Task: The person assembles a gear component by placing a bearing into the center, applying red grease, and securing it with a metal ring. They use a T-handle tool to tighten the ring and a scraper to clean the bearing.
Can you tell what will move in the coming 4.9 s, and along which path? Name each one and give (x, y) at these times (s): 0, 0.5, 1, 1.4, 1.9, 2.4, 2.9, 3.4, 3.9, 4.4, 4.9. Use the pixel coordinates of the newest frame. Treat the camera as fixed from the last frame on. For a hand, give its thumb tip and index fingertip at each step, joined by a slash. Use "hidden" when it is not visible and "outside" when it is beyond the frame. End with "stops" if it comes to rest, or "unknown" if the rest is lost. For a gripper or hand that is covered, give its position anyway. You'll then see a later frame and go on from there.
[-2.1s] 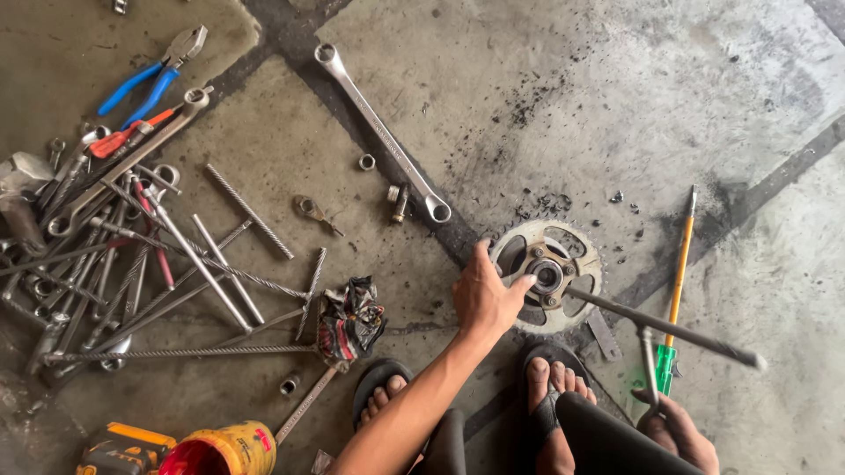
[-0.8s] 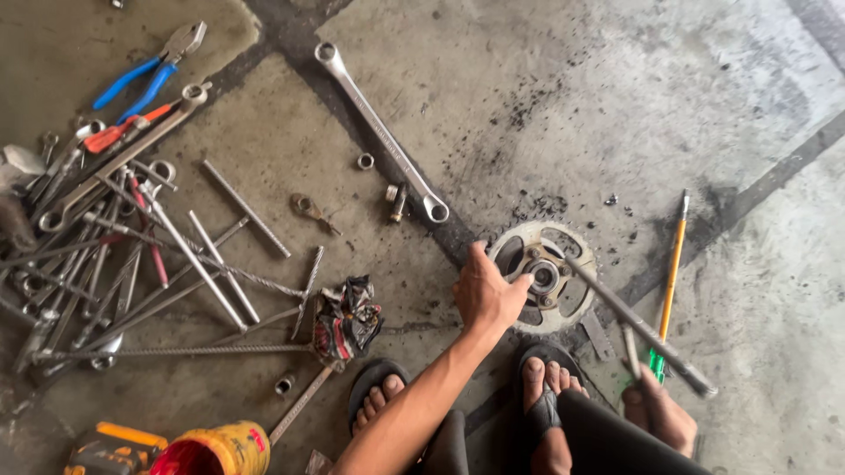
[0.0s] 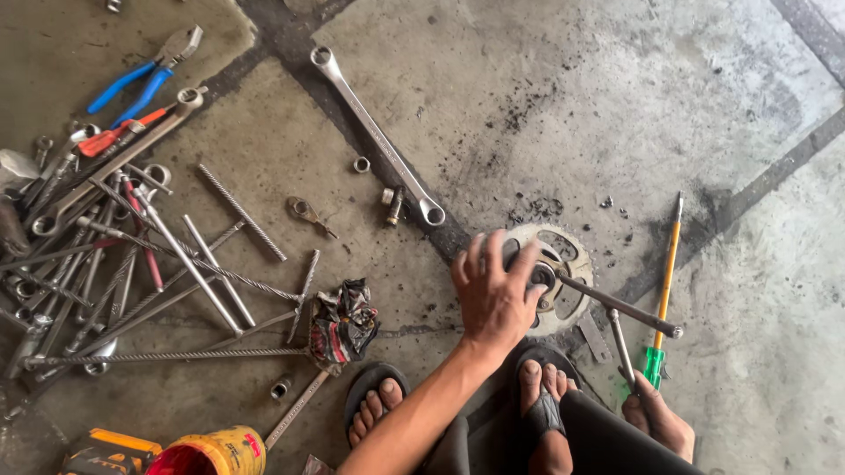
steel T-handle wrench: (622, 344) (622, 346) (605, 342) (648, 360) (626, 338) (615, 333) (614, 335) (623, 331) (623, 316) (616, 324) (618, 315)
metal sprocket with bearing hub: (539, 278) (538, 277) (534, 278) (544, 275) (539, 279) (531, 266) (532, 263) stops
left hand: (541, 290)/(534, 243) (544, 297)/(538, 267) (537, 294)/(535, 268) (541, 291)/(541, 267) (525, 282)/(473, 241) (531, 264)/(465, 213) (530, 273)/(468, 226) stops
right hand: (631, 401)/(638, 374) (631, 400)/(638, 373) (627, 408)/(627, 378) (629, 416)/(631, 387) (633, 400)/(638, 374) (627, 391)/(632, 365) (612, 368)/(617, 345) (614, 369)/(622, 343) (618, 359)/(625, 338) (625, 386)/(629, 360) (626, 372)/(634, 348)

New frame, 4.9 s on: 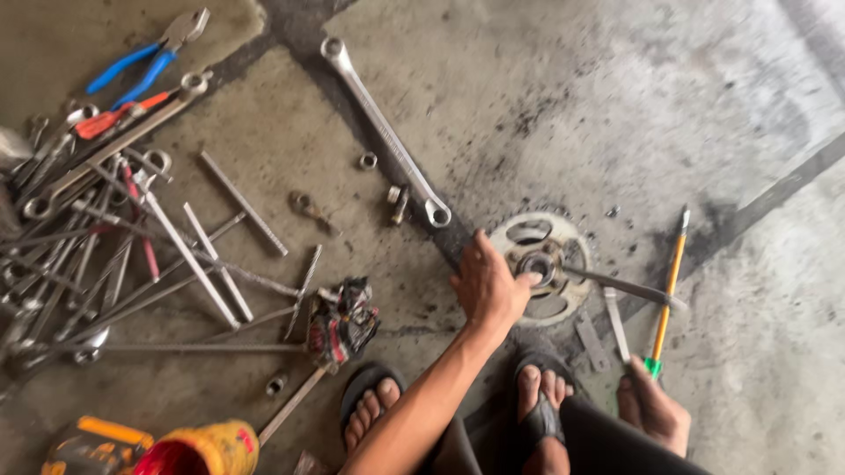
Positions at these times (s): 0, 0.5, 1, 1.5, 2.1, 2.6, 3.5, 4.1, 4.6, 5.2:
steel T-handle wrench: (618, 327) (600, 324) (608, 318) (626, 341) (585, 327) (596, 324) (760, 353) stops
metal sprocket with bearing hub: (536, 268) (530, 267) (533, 269) (537, 265) (535, 271) (530, 273) (556, 276) stops
crumpled greasy rag: (342, 322) (342, 322) (342, 322) (342, 322) (342, 322) (342, 322) (343, 327) (577, 349) (381, 346) (344, 319)
short steel bolt: (400, 206) (400, 206) (400, 206) (400, 206) (400, 206) (400, 206) (400, 206) (400, 206) (400, 206) (425, 251)
left hand: (535, 275)/(475, 229) (534, 275)/(473, 228) (534, 275)/(477, 230) (532, 275)/(475, 229) (504, 263)/(480, 228) (506, 262)/(478, 224) (342, 339)/(335, 308) (512, 353)/(497, 320) (382, 351)/(363, 306) (414, 197)/(396, 187)
right hand: (624, 384)/(632, 360) (615, 372)/(624, 350) (621, 365)/(629, 344) (623, 390)/(631, 366) (604, 372)/(611, 352) (610, 369)/(617, 347) (679, 367)/(699, 346) (560, 373)/(585, 315) (603, 362)/(606, 321) (623, 361)/(629, 333)

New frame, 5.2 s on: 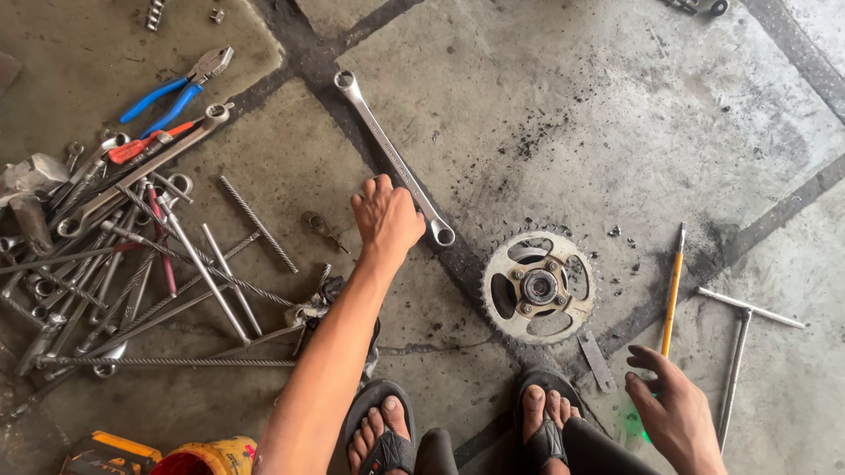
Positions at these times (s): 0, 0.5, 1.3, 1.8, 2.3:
crumpled greasy rag: (337, 323) (337, 323) (337, 323) (364, 312) (395, 276)
short steel bolt: (427, 268) (449, 310) (465, 326) (475, 326) (509, 316)
left hand: (419, 217)/(402, 208) (457, 312)/(448, 300) (451, 351)/(454, 331) (366, 310)/(356, 316) (296, 313)/(285, 305)
right hand: (630, 377)/(636, 349) (548, 375)/(543, 336) (477, 337)/(470, 345) (479, 341)/(482, 352) (513, 342)/(513, 349)

